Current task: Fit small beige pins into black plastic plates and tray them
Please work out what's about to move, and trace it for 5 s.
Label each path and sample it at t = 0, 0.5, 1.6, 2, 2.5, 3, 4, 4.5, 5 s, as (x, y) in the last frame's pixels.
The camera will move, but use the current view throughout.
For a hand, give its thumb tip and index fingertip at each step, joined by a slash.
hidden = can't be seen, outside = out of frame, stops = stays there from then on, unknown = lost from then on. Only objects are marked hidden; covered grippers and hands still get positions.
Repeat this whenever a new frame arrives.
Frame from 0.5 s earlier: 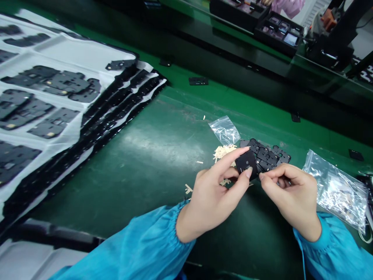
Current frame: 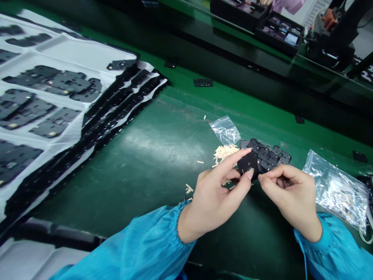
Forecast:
black plastic plate: (248, 165) (249, 166) (249, 166) (249, 166) (249, 166) (248, 167) (249, 167) (259, 172) (266, 170)
left hand: (248, 172)/(250, 150) (249, 172)/(251, 149) (248, 171)/(250, 148) (249, 173)/(251, 150) (250, 172)/(252, 150) (250, 172)/(252, 150) (251, 171)/(250, 148) (257, 176)/(255, 153) (257, 170)/(257, 156)
right hand: (263, 178)/(262, 184) (262, 180)/(260, 182) (263, 181)/(262, 184) (262, 182)/(261, 183) (261, 181)/(261, 184) (260, 180)/(263, 184) (253, 181)/(262, 186) (257, 192)/(262, 192) (253, 183)/(256, 192)

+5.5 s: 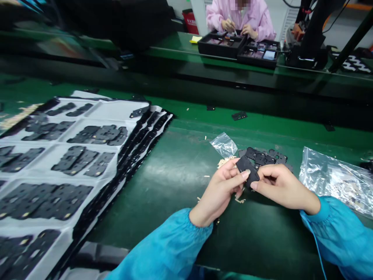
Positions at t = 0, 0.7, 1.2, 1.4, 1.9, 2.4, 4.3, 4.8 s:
black plastic plate: (248, 170) (268, 135) stops
small gold and beige part: hidden hidden hidden hidden (225, 216) (231, 205) (234, 191) (236, 194)
left hand: (254, 171)/(249, 160) (215, 222)/(218, 219) (218, 224)/(221, 216) (221, 220)/(224, 221) (219, 221)/(226, 213) (226, 207)/(233, 210) (232, 192)/(239, 192) unknown
right hand: (250, 183)/(267, 192) (226, 214)/(224, 214) (233, 215)/(233, 218) (229, 217)/(232, 220) (224, 218)/(233, 218) (236, 207)/(234, 214) (241, 194)/(246, 198) (232, 195)/(239, 190)

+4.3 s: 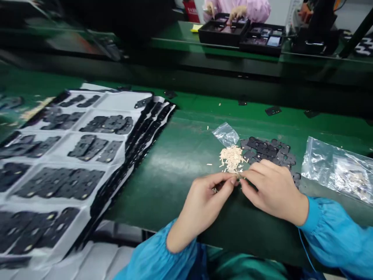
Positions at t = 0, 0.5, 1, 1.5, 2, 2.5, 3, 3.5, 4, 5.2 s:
small gold and beige part: (238, 177) (240, 180) (243, 183) (238, 185) (238, 184) (240, 185) (241, 181) (238, 182) (242, 187) (237, 190)
right hand: (245, 180)/(250, 184) (236, 181)/(244, 177) (249, 172)/(254, 180) (243, 187)/(239, 190) (244, 182)/(239, 181) (244, 184)/(234, 181) (248, 180)/(240, 175) (244, 186)/(242, 188) (246, 189)/(250, 195) (250, 185)/(245, 182)

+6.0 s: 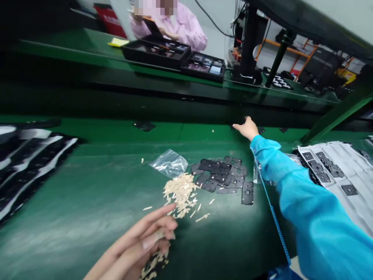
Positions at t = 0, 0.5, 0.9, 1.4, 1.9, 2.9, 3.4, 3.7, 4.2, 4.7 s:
black plastic plate: (247, 118) (248, 119) (248, 120) (222, 150) (184, 222) (176, 210) stops
right hand: (237, 124)/(242, 119) (239, 123)/(244, 121) (240, 123)/(245, 121) (220, 152)/(216, 137) (211, 207)/(202, 175) (207, 202)/(210, 202) (212, 202)/(215, 211) (210, 203)/(214, 213) (212, 207)/(209, 211) (211, 207)/(210, 212)

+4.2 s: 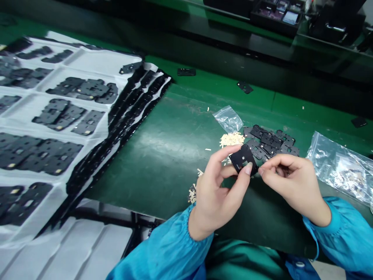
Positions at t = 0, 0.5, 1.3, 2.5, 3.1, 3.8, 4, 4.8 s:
black plastic plate: (244, 161) (245, 162) (246, 161) (249, 160) (254, 168) (249, 161) (250, 158) (241, 156)
left hand: (249, 167)/(239, 147) (249, 167)/(241, 146) (251, 165)/(241, 146) (255, 166)/(246, 141) (261, 171)/(258, 151) (258, 161)/(251, 145) (258, 159)/(250, 145) (250, 158)/(237, 138)
right hand: (262, 172)/(259, 174) (262, 172)/(260, 176) (262, 171)/(262, 176) (259, 169)/(264, 178) (261, 183)/(266, 184) (260, 169)/(258, 176) (262, 168)/(259, 173) (258, 173)/(255, 173)

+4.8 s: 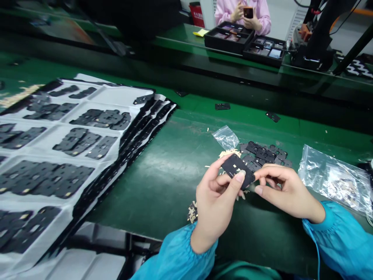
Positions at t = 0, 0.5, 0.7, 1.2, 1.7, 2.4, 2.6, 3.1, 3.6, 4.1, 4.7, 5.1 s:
black plastic plate: (238, 171) (288, 125) hidden hidden hidden hidden hidden hidden hidden hidden hidden hidden
small gold and beige part: hidden hidden hidden hidden (230, 214) (229, 202) (230, 200) (234, 200) (236, 215) (238, 217) (238, 196) (239, 192)
left hand: (245, 173)/(233, 155) (227, 174)/(226, 162) (214, 182)/(216, 177) (211, 209)/(214, 211) (225, 214)/(231, 214) (229, 207)/(229, 212) (223, 211)/(220, 214) (230, 204)/(231, 215) (229, 213)/(235, 220) (231, 217)/(236, 224) (235, 200)/(237, 214) (234, 196)/(241, 204)
right hand: (253, 186)/(251, 186) (274, 151)/(274, 154) (248, 184)/(249, 189) (228, 210)/(226, 215) (227, 220)/(234, 216) (231, 202)/(231, 207) (232, 201)/(232, 206) (234, 202)/(236, 206) (243, 214)/(242, 219) (243, 210)/(242, 213) (240, 200)/(245, 210) (244, 194)/(244, 200)

